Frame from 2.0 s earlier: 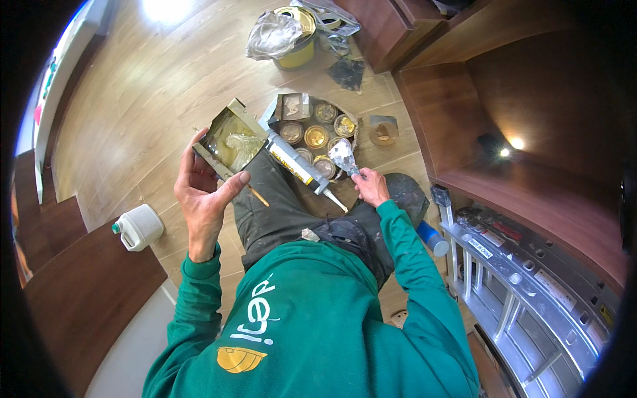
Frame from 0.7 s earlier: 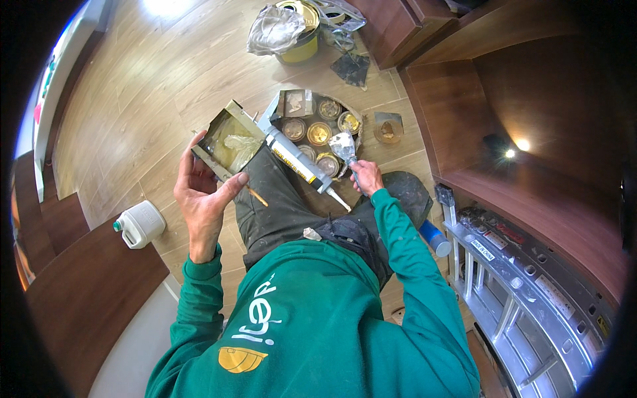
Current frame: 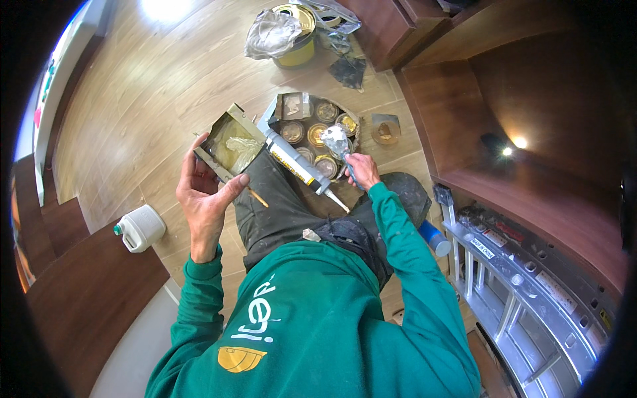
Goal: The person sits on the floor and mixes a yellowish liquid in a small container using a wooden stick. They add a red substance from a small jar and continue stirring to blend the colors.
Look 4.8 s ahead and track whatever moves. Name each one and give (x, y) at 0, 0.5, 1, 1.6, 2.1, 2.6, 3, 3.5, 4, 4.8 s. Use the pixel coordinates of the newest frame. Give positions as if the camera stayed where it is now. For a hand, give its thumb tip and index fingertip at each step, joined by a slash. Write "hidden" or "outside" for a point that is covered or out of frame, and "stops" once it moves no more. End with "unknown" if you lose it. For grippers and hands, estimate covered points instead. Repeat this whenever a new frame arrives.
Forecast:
thin wooden stick brush: (258, 197) (259, 193) (258, 195) (255, 198) (254, 201) (253, 199) (251, 195) (248, 190) (248, 186) (255, 190)
blue-handled putty knife: (342, 152) (336, 149) (332, 149) (349, 151) (352, 148) (325, 150) (317, 159) stops
left hand: (248, 174)/(209, 131) (248, 169)/(210, 125) (246, 172)/(210, 131) (243, 176)/(205, 135) (241, 179)/(204, 138) (241, 178)/(204, 138) (239, 174)/(203, 135) (237, 169)/(199, 131) (238, 166)/(200, 130) (247, 172)/(207, 130)
right hand: (346, 155)/(344, 165) (337, 153)/(335, 161) (333, 151)/(330, 160) (355, 152)/(351, 163) (355, 159)/(359, 162) (338, 164)/(342, 155) (336, 166)/(338, 161) (330, 137)/(338, 134) (332, 138)/(337, 136) (325, 137)/(331, 137)

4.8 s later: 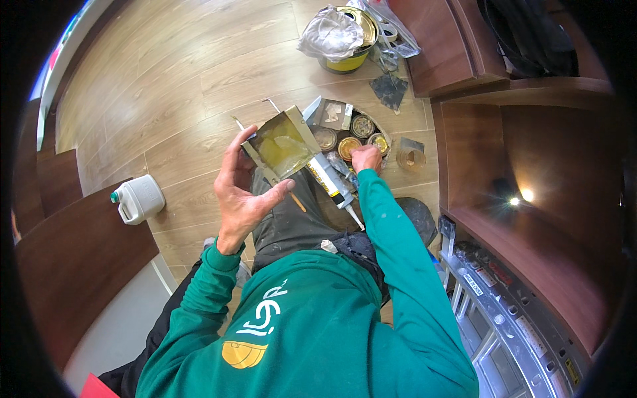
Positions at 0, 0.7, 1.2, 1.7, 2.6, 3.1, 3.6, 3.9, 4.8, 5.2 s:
small square mixing container: (282, 146) (283, 143) (281, 144) (282, 144) (318, 156) (313, 166) (287, 164) (270, 167) (263, 163) (263, 162)
thin wooden stick brush: (298, 202) (298, 199) (296, 198) (298, 198) (323, 215) (327, 210) (361, 154) (371, 183) (363, 159) (363, 158)
round gold jar lid with red underside: (349, 148) (349, 148) (345, 150) (348, 163) (341, 164) stops
left hand: (293, 182)/(256, 125) (293, 179)/(257, 123) (291, 177)/(256, 124) (294, 178)/(257, 125) (324, 196)/(292, 129) (317, 204)/(288, 142) (297, 199)/(265, 143) (281, 196)/(250, 148) (274, 192)/(242, 148) (274, 191)/(243, 148)
right hand: (351, 148)/(356, 149) (345, 155)/(360, 141) (343, 156)/(361, 141) (347, 158)/(352, 156) (329, 182)/(315, 193) (326, 199)/(318, 199) (362, 185)/(360, 175) (383, 195)/(379, 187) (367, 161)/(366, 156) (364, 158)/(363, 155)

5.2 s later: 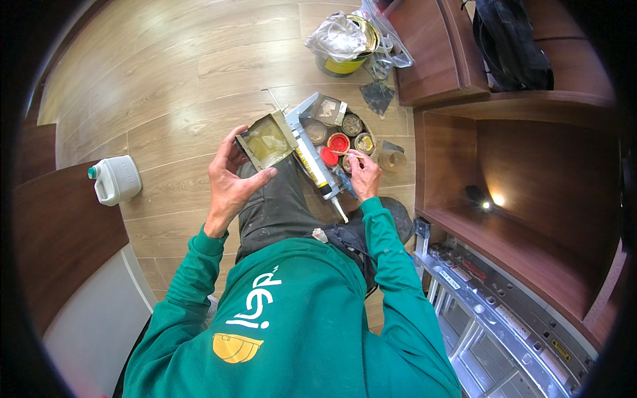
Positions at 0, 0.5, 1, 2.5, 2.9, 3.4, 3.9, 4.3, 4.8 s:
small square mixing container: (267, 140) (267, 140) (283, 140) (246, 169) (251, 167) (258, 168) (273, 167) (278, 170) (253, 194)
thin wooden stick brush: (349, 154) (349, 154) (394, 167) (361, 162) (363, 164) (364, 164) (384, 171) (395, 177) (387, 176)
left hand: (274, 170)/(248, 124) (274, 170)/(248, 125) (288, 171)/(263, 120) (257, 199)/(223, 151) (261, 198)/(228, 148) (268, 198)/(236, 147) (280, 198)/(251, 144) (287, 204)/(251, 143) (268, 231)/(223, 170)
right hand: (351, 154)/(350, 152) (352, 153)/(351, 149) (416, 171)/(408, 167) (373, 163)/(370, 160) (375, 166)/(371, 162) (375, 166)/(372, 161) (408, 183)/(400, 178) (422, 191)/(415, 188) (418, 195)/(409, 184)

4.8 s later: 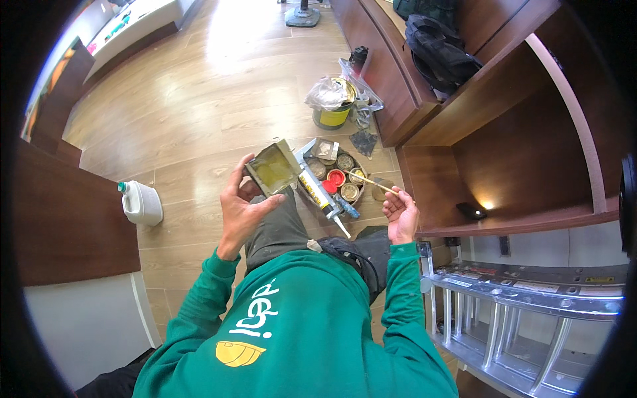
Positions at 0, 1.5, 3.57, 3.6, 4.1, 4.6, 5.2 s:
small square mixing container: (274, 168) (274, 143) (310, 187) (311, 187) (318, 189) (318, 192) (323, 193)
thin wooden stick brush: (374, 183) (356, 164) (357, 201) (357, 209) (356, 206) (358, 214) (362, 215)
left hand: (284, 197)/(254, 153) (281, 171)/(257, 131) (308, 217)/(285, 163) (309, 219)/(286, 165) (313, 221)/(297, 168) (312, 221)/(299, 173) (316, 222)/(302, 172)
right hand: (402, 192)/(394, 186) (392, 175)/(382, 169) (373, 215)/(367, 209) (372, 217)/(366, 211) (373, 210)/(368, 202) (365, 214)/(363, 209) (371, 218)/(366, 212)

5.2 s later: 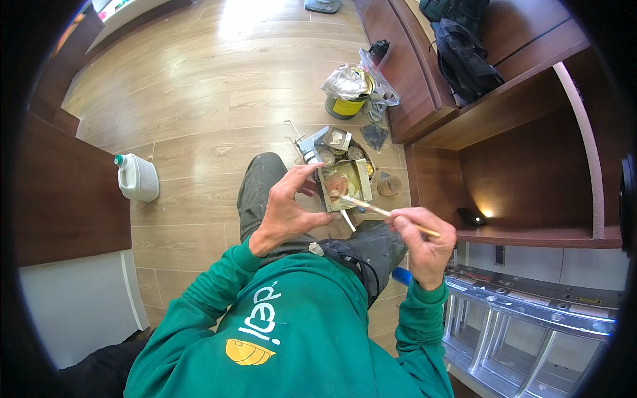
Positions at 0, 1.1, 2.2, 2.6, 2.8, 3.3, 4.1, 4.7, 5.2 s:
small square mixing container: (344, 185) (351, 185) (348, 187) (350, 190) (352, 189) (358, 187) (348, 191) (353, 196) (356, 196)
thin wooden stick brush: (388, 214) (389, 228) (391, 216) (392, 210) (393, 220) (396, 233) (393, 213) (387, 226) (389, 227)
left hand: (334, 215)/(325, 161) (342, 213)/(330, 162) (339, 215)/(330, 164) (337, 217)/(334, 165) (338, 215)/(336, 163) (339, 212)/(346, 163) (331, 216)/(337, 167) (335, 220)/(341, 170) (339, 220)/(348, 170)
right hand: (398, 218)/(393, 211) (392, 236)/(393, 226) (388, 228)/(388, 220) (397, 222)/(394, 215) (401, 227)/(400, 218) (404, 233)/(403, 225) (407, 213)/(401, 208) (396, 226)/(392, 220) (405, 226)/(401, 220)

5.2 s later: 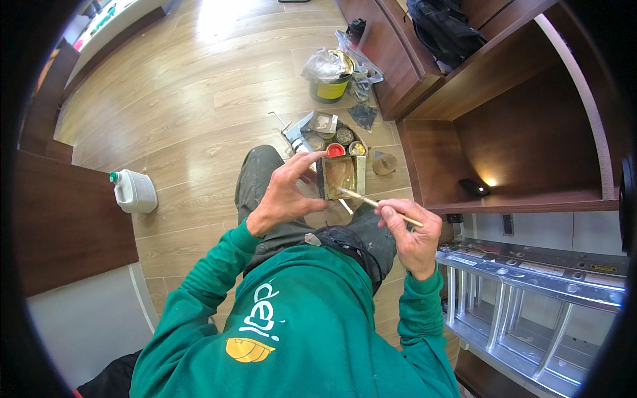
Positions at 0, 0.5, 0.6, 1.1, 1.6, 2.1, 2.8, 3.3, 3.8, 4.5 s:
thin wooden stick brush: (378, 205) (384, 187) (370, 195) (375, 187) (379, 194) (367, 193) (378, 199) (380, 191) (391, 186) (388, 197)
right hand: (395, 202)/(390, 197) (393, 196)/(389, 187) (375, 204)/(372, 195) (380, 198)/(377, 190) (380, 203)/(379, 195) (371, 198)/(370, 190) (379, 198)/(380, 192) (383, 196)/(383, 191) (398, 188)/(393, 185) (392, 196)/(390, 193)

